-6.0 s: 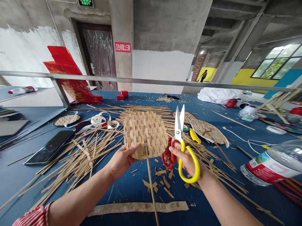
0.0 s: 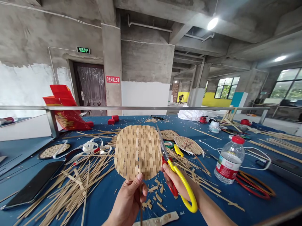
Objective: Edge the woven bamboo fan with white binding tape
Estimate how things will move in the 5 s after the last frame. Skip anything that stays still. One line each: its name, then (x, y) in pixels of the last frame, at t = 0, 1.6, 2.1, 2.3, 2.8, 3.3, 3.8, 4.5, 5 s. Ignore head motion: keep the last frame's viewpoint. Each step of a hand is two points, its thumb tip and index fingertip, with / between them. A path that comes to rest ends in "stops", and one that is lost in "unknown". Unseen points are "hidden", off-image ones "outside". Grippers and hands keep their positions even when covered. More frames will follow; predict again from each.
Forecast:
woven bamboo fan with stick handle: (138, 153) (140, 154) (140, 154) (141, 155) (142, 154) (140, 155) (139, 159) (138, 160) (137, 162)
scissors with yellow and red handles: (169, 163) (176, 163) (174, 163) (175, 163) (176, 163) (178, 165) (177, 172) stops
left hand: (142, 172)/(141, 183) (141, 176)/(139, 185) (140, 177)/(137, 190) (140, 178)/(139, 190) (141, 178)/(140, 188) (133, 177)/(129, 183) (131, 182)/(125, 191) (131, 181)/(127, 190) (129, 186)/(122, 198)
right hand: (164, 163)/(162, 175) (170, 164)/(174, 177) (168, 165)/(174, 177) unknown

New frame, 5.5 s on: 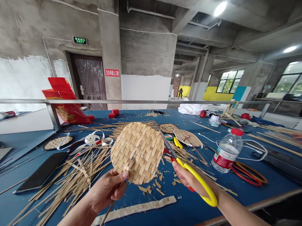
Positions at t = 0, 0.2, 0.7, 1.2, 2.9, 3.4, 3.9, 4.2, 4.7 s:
woven bamboo fan with stick handle: (137, 153) (137, 153) (137, 156) (136, 158) (137, 147) (136, 147) (129, 144) (127, 145) (124, 146)
scissors with yellow and red handles: (177, 160) (177, 160) (177, 161) (177, 164) hidden hidden (168, 178) (169, 193) (164, 193)
left hand: (129, 172)/(122, 183) (128, 173)/(120, 184) (127, 175)/(115, 190) (124, 174)/(114, 187) (141, 167)/(139, 172) (141, 165)/(140, 169) (138, 166)/(137, 166) stops

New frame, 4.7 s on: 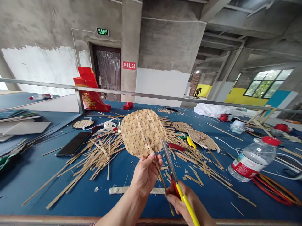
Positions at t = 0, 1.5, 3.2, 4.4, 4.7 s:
woven bamboo fan with stick handle: (143, 134) (153, 141) (147, 138) (145, 140) (145, 141)
scissors with yellow and red handles: (176, 183) (197, 184) (178, 174) (175, 172) (174, 172)
left hand: (154, 153)/(153, 153) (160, 163)/(166, 163) (157, 158)/(162, 158) (157, 159)/(163, 159) (157, 160)/(162, 159)
right hand: (166, 194)/(169, 193) (188, 188)/(188, 200) (169, 176)/(166, 178) (168, 171)/(163, 183) (167, 171)/(165, 185)

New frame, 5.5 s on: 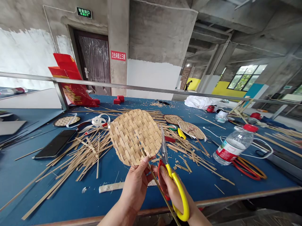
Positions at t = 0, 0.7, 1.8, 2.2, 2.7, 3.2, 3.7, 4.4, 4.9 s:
woven bamboo fan with stick handle: (135, 137) (136, 137) (137, 138) (137, 138) (137, 138) (140, 138) (140, 139) (138, 139) (142, 138)
scissors with yellow and red handles: (167, 165) (169, 165) (168, 162) (168, 162) (169, 161) (170, 160) (171, 160) (171, 161) (177, 156)
left hand: (149, 158)/(153, 157) (147, 158)/(151, 157) (146, 158)/(152, 158) (146, 158)/(152, 158) (145, 158)/(150, 159) (147, 160)/(153, 161) (148, 160)/(154, 162) (146, 160)/(152, 162) (143, 160)/(150, 164)
right hand: (160, 166)/(157, 176) (163, 166)/(165, 180) (161, 165)/(165, 177) (162, 165)/(165, 176) unknown

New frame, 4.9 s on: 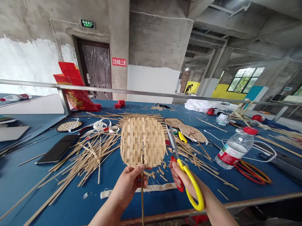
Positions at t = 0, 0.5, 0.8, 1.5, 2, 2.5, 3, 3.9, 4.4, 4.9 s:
woven bamboo fan with stick handle: (143, 142) (146, 145) (144, 145) (144, 134) (143, 130) (141, 136) (142, 136) (141, 134) (141, 134) (145, 147)
scissors with yellow and red handles: (178, 160) (181, 170) (183, 174) (177, 177) (183, 174) (184, 169) (167, 179) (167, 180) (182, 168) (193, 160)
left hand: (145, 163)/(151, 168) (151, 165)/(152, 165) (149, 164)/(150, 166) (159, 163)/(160, 157) (144, 156)/(146, 160) (144, 158)/(143, 156) (152, 158)/(150, 155) (146, 154)/(148, 157) (143, 155)/(145, 160) (134, 165)/(137, 176)
right hand: (172, 162)/(171, 168) (172, 173)/(169, 181) (175, 180)/(171, 188) (166, 190)/(168, 197) (177, 181)/(180, 196) (175, 173)/(181, 188) (160, 190)/(164, 189) (159, 185)/(164, 189) (173, 169)/(176, 178) (184, 163)/(189, 176)

